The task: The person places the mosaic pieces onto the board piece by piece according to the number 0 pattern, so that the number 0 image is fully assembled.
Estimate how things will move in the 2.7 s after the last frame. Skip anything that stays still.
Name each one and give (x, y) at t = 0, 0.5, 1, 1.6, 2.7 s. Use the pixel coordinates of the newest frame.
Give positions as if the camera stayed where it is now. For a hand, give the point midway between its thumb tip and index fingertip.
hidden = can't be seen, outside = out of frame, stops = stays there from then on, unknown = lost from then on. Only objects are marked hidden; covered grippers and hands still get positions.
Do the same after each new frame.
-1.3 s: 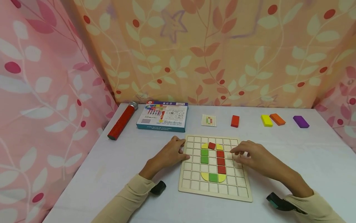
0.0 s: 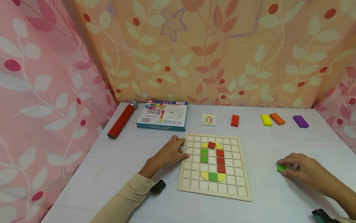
green square mosaic tile: (281, 167) (237, 165) (205, 166) stops
right hand: (279, 169) (233, 168) (202, 169) (201, 169) (210, 149)

